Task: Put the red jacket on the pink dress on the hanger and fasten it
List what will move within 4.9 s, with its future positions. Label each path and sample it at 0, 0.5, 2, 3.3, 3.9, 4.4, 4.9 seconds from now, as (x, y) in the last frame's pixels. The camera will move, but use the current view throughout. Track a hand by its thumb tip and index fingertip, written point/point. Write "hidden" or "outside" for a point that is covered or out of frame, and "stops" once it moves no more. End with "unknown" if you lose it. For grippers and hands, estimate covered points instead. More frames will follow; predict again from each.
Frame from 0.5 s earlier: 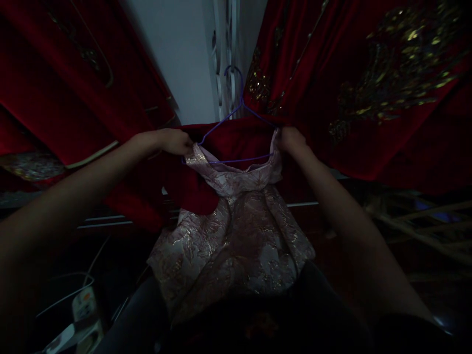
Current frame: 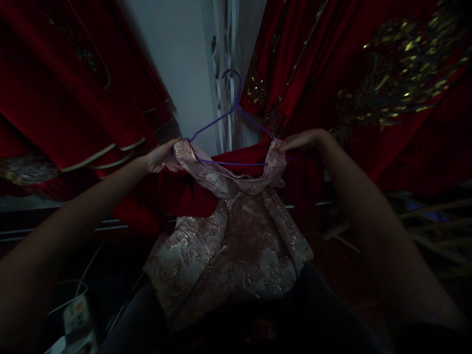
red jacket: (232, 160) (197, 200) stops
pink brocade dress: (232, 236) (233, 235) (236, 249) (239, 244) (236, 239) (232, 237) (233, 235)
purple hanger: (235, 120) (235, 120) (242, 126) (233, 125) (237, 118) stops
left hand: (184, 141)/(190, 160) (193, 145)/(193, 145) (243, 185)/(240, 185) (242, 183)/(240, 185) (219, 153)/(221, 156) (178, 153)/(182, 158) (187, 140)/(189, 146)
right hand: (276, 155)/(280, 157) (281, 137)/(278, 138) (297, 163)/(296, 165) (281, 135)/(281, 137) (271, 133)/(274, 133) stops

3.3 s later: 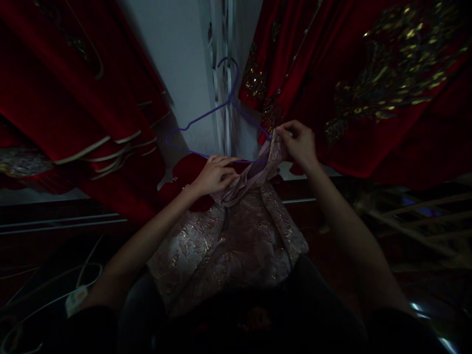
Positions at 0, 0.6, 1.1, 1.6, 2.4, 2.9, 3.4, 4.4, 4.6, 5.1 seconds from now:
red jacket: (192, 177) (192, 177) (192, 177) (192, 177) (194, 191) (191, 184) (209, 150) (220, 147) (224, 146) (226, 147)
pink brocade dress: (235, 236) (231, 231) (228, 229) (228, 227) (232, 228) (232, 228) (232, 230) (226, 246) stops
purple hanger: (227, 116) (234, 110) stops
left hand: (239, 177)/(237, 179) (216, 147)/(218, 150) (175, 147)/(178, 152) (184, 134)/(186, 139) (197, 188)/(198, 178) (187, 142)/(188, 142) (214, 106)/(211, 109) (206, 132)/(202, 134) (205, 135)/(203, 136) (211, 138)/(208, 135)
right hand: (278, 129)/(279, 131) (268, 127)/(272, 126) (271, 125)/(273, 125) (269, 126)/(272, 125) (270, 127)/(273, 128) (272, 120)/(280, 136) (267, 122)/(277, 137) (248, 138)/(254, 128) (265, 122)/(270, 118) (294, 132)/(294, 129)

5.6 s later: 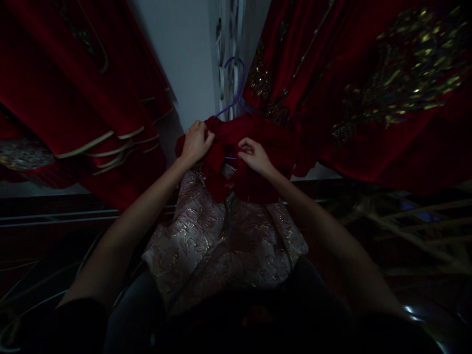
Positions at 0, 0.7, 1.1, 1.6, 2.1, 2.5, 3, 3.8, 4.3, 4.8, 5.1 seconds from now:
left hand: (213, 133)/(211, 132) (227, 149)/(226, 149) (228, 150)/(229, 150) (231, 161)/(230, 158) (234, 161)/(234, 159) (235, 161)/(236, 161) (236, 164)/(237, 161) (234, 178)/(233, 190) (218, 176)/(211, 169) (215, 170)/(216, 165) (218, 170)/(217, 165)
right hand: (241, 153)/(240, 148) (238, 153)/(239, 149) (241, 155)/(239, 151) (238, 158)/(237, 152) (239, 158)/(236, 151) (238, 160)/(238, 151) (248, 182)/(250, 165) (239, 194)/(242, 185) (240, 196)/(246, 187) (226, 172)/(229, 168) (222, 167)/(222, 165)

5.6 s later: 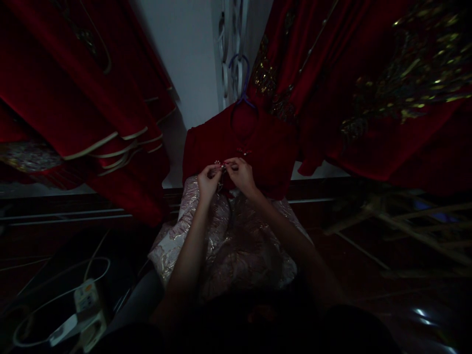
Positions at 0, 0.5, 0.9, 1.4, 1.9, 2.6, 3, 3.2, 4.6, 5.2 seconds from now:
left hand: (221, 170)/(220, 167) (226, 192)/(223, 179) (223, 192)/(207, 179) (228, 191)/(213, 177) (229, 193)/(223, 184) (230, 193)/(226, 190) stops
right hand: (228, 166)/(225, 164) (249, 186)/(245, 182) (247, 187)/(244, 183) (243, 193)/(241, 188) (239, 196)/(243, 193) (236, 191)/(238, 190) (237, 190)/(236, 188) (237, 190)/(235, 187) (236, 195)/(230, 190) (235, 197)/(230, 192)

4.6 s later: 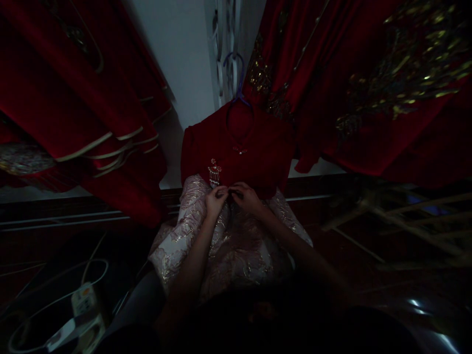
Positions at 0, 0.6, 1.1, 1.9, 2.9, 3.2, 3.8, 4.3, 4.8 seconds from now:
left hand: (228, 193)/(227, 188) (228, 194)/(226, 188) (228, 194)/(227, 189) (227, 192)/(227, 188) (229, 192)/(224, 187) (229, 192)/(227, 188) (232, 192)/(228, 192) (222, 170)/(222, 166) (225, 166)/(226, 165)
right hand: (234, 194)/(228, 189) (233, 196)/(228, 190) (233, 196)/(228, 191) (235, 195)/(229, 190) (238, 190)/(236, 184) (236, 193)/(234, 184) (235, 196)/(233, 188) (245, 187)/(246, 182) (245, 188)/(246, 184)

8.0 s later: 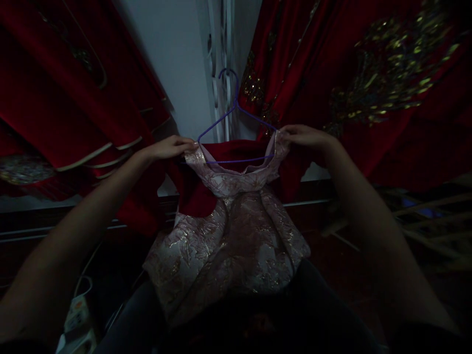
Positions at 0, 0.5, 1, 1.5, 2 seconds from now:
left hand: (195, 145)/(195, 151) (186, 141)/(186, 150) (223, 170)/(224, 173) (244, 178)/(243, 177) (231, 177)/(230, 178)
right hand: (275, 140)/(278, 140) (290, 136)/(290, 136) (284, 163)/(282, 163) (292, 160)/(292, 160) (295, 156)/(295, 158)

